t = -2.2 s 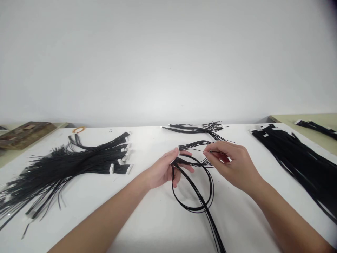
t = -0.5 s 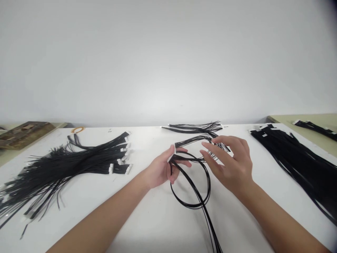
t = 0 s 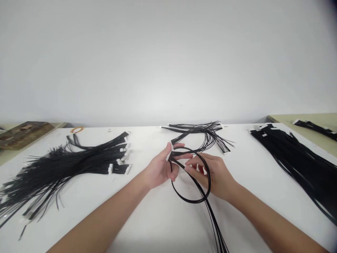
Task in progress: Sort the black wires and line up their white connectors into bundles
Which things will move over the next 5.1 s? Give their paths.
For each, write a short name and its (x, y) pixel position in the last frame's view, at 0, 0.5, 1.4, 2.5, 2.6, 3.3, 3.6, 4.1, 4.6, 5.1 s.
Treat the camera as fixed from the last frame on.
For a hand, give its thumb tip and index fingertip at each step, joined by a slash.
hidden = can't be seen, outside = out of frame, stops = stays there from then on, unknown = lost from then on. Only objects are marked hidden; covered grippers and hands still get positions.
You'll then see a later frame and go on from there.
left hand: (170, 142)/(183, 145) (173, 144)/(185, 148) (171, 143)/(183, 147) (175, 146)/(189, 152) (174, 145)/(189, 152) (174, 145)/(189, 152) (174, 146)/(189, 151) (174, 146)/(188, 150) (176, 146)/(189, 151) (176, 147)/(190, 152)
right hand: (190, 168)/(189, 170) (190, 168)/(191, 173) (240, 129)/(233, 128) (214, 154)/(224, 161) (215, 155)/(226, 161) stops

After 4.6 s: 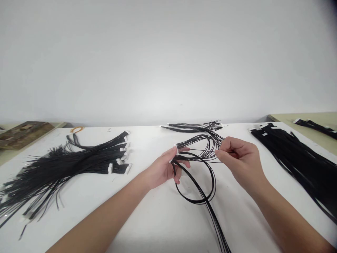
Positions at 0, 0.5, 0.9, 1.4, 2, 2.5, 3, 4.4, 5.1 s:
black wire harness with white connectors: (194, 161) (194, 162) (194, 163) (195, 164) (195, 165) (195, 168) (195, 168) (195, 170) (192, 163)
left hand: (175, 146)/(189, 151) (176, 146)/(190, 152) (176, 146)/(191, 152) (177, 148)/(192, 154) (179, 149)/(193, 153) (181, 152)/(195, 157) (181, 152)/(195, 158) (183, 154)/(196, 163) (176, 147)/(190, 154)
right hand: (216, 154)/(226, 160) (217, 153)/(227, 160) (218, 150)/(228, 158) (217, 149)/(226, 156) (209, 152)/(205, 151) (201, 157)/(197, 158) (201, 158)/(196, 159) (196, 159)/(194, 162) (209, 149)/(209, 141)

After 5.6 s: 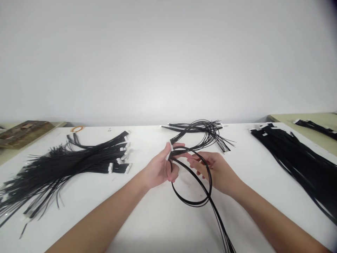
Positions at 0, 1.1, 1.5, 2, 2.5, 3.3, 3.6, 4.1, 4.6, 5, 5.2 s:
black wire harness with white connectors: (190, 157) (194, 164) (190, 154) (192, 158) (193, 159) (194, 164) (194, 166) (195, 168) (194, 165) (188, 152) (191, 155)
left hand: (169, 142)/(183, 146) (174, 148)/(192, 157) (169, 142)/(182, 144) (173, 144)/(187, 149) (173, 144)/(187, 150) (176, 147)/(192, 155) (180, 150)/(194, 157) (182, 153)/(195, 162) (180, 150)/(192, 159) (166, 140)/(177, 140) (169, 143)/(182, 143)
right hand: (191, 161)/(192, 168) (185, 163)/(189, 171) (199, 159)/(203, 161) (242, 125)/(235, 126) (222, 139)/(219, 140) (207, 151)/(205, 153) (204, 155)/(201, 156) (200, 159)/(194, 163) (201, 155)/(197, 154) (204, 149)/(203, 152) (189, 167)/(187, 166)

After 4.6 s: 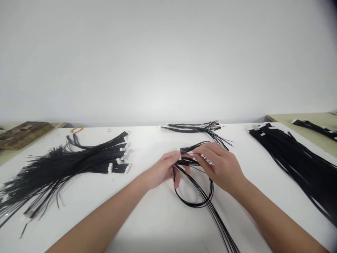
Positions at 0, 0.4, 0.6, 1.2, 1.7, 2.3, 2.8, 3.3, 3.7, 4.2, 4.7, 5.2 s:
black wire harness with white connectors: (193, 165) (188, 152) (190, 155) (193, 157) (192, 155) (192, 157) (193, 159) (194, 161) (194, 162) (194, 164) (194, 167) (193, 164)
left hand: (179, 150)/(191, 159) (166, 140)/(177, 140) (168, 143)/(182, 143) (170, 145)/(184, 145) (169, 143)/(183, 143) (170, 145)/(184, 147) (173, 146)/(188, 149) (176, 149)/(191, 152) (177, 151)/(192, 154) (178, 151)/(194, 157) (179, 153)/(194, 162) (176, 149)/(191, 156)
right hand: (200, 155)/(196, 154) (203, 149)/(202, 152) (189, 167)/(186, 166) (191, 165)/(192, 169) (224, 140)/(219, 144) (254, 119)/(245, 117) (216, 144)/(218, 148) (207, 153)/(211, 160) (205, 153)/(214, 162) (201, 155)/(200, 153) (201, 157)/(196, 160) (202, 154)/(199, 147)

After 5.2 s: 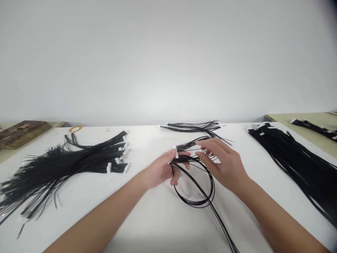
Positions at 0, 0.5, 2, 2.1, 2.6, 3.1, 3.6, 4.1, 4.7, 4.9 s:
black wire harness with white connectors: (192, 164) (188, 154) (191, 157) (191, 157) (193, 158) (193, 159) (190, 155) (191, 157) (193, 160) (193, 160)
left hand: (175, 149)/(191, 155) (168, 142)/(182, 144) (169, 144)/(184, 146) (170, 144)/(185, 146) (171, 146)/(187, 148) (171, 146)/(186, 148) (169, 143)/(183, 144) (171, 144)/(185, 147) (173, 146)/(188, 151) (173, 146)/(189, 152)
right hand: (202, 154)/(198, 146) (202, 145)/(207, 158) (192, 159)/(202, 167) (192, 160)/(200, 167) (192, 161)/(193, 166) (192, 161)/(192, 165) (238, 130)/(233, 133) (239, 129)/(233, 123) (209, 148)/(208, 151) (209, 148)/(209, 151)

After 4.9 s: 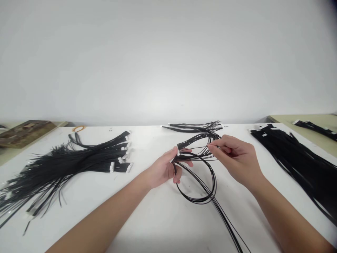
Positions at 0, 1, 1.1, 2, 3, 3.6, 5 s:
left hand: (176, 146)/(191, 152) (178, 147)/(193, 153) (178, 148)/(193, 153) (183, 152)/(195, 162) (170, 143)/(184, 141) (171, 144)/(186, 144) (175, 145)/(188, 147)
right hand: (211, 148)/(211, 151) (211, 151)/(208, 151) (210, 152)/(206, 152) (202, 157)/(196, 159) (192, 168)/(189, 170) (190, 167)/(190, 171) (253, 124)/(245, 123)

